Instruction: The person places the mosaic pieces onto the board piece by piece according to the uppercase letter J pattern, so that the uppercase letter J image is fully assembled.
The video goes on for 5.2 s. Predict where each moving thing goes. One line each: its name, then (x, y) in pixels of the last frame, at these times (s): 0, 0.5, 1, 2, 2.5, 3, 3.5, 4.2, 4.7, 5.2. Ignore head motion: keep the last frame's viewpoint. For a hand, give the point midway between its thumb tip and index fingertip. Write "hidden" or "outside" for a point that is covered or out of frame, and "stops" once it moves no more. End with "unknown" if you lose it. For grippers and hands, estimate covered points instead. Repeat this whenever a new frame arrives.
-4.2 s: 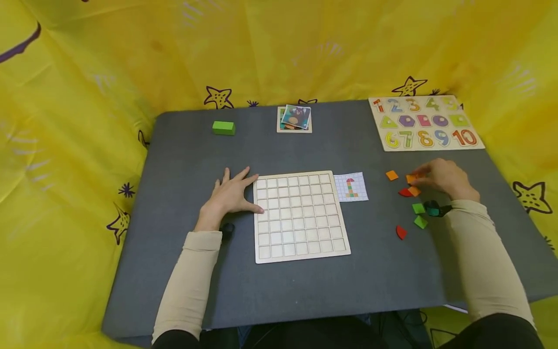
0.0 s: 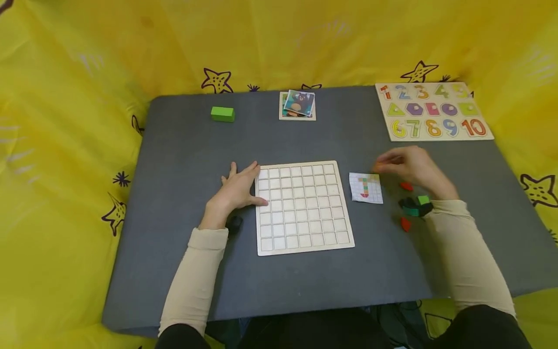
orange square tile: (377, 167) (285, 181) stops
orange square tile: hidden (395, 165) (395, 165) (381, 162) (322, 176) (299, 181) stops
right hand: (362, 163) (282, 180) (298, 167) (381, 161) (323, 173) (296, 179) (296, 179) (388, 167) unknown

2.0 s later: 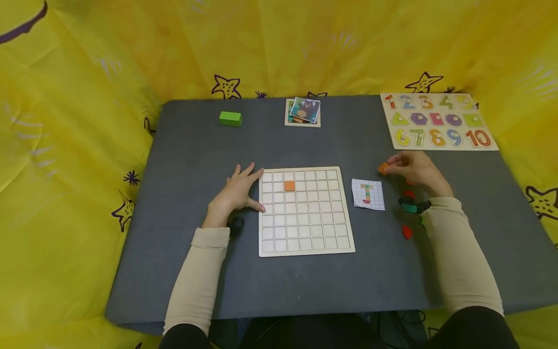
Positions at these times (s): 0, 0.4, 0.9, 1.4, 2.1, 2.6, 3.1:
orange square tile: (384, 169) (324, 181) (302, 185) stops
right hand: (383, 168) (326, 178) (299, 183) (299, 183) (391, 175) unknown

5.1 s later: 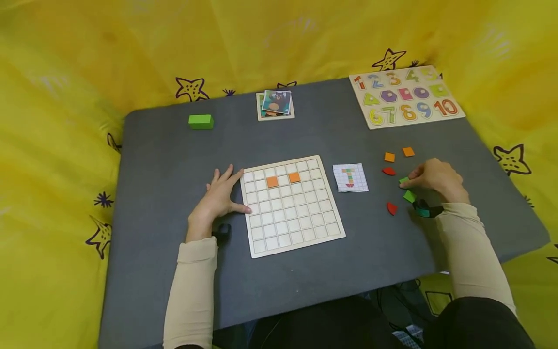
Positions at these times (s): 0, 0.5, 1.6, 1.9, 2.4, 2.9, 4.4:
orange square tile: (390, 157) (390, 157) (390, 157) (390, 157) (389, 157) (382, 153) (286, 190)
green square tile: (404, 181) (349, 160) (283, 180) stops
right hand: (406, 184) (350, 161) (285, 173) (319, 160) (390, 151) (382, 150) (300, 173)

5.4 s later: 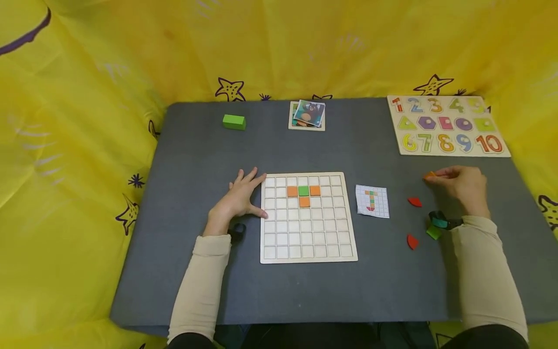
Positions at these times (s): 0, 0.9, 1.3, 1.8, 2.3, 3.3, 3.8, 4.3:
orange square tile: (429, 176) (338, 178) (319, 197) (305, 213) (338, 183) (306, 225) stops
right hand: (430, 176) (342, 179) (321, 196) (305, 213) (338, 182) (305, 225) (326, 216) (422, 221)

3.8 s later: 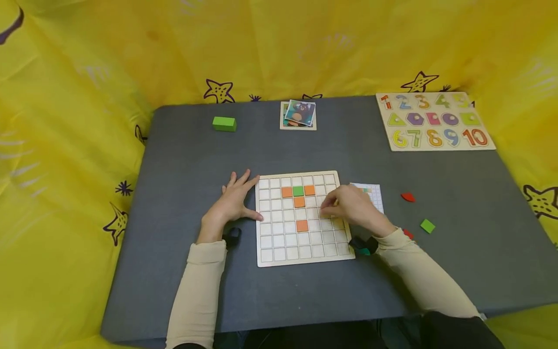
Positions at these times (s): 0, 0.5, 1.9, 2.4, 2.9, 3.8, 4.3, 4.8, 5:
green square tile: (427, 226) (427, 226) (303, 212) stops
red quarter-circle tile: (408, 197) (408, 197) (408, 197) (408, 197) hidden hidden (292, 238) stops
right hand: (322, 215) (416, 216) (300, 211) (298, 211) (375, 193) unknown

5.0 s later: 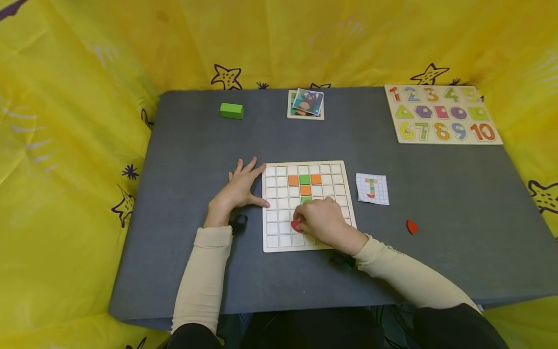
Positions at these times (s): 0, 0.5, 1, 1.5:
right hand: (293, 227) (303, 221) (409, 224) unknown

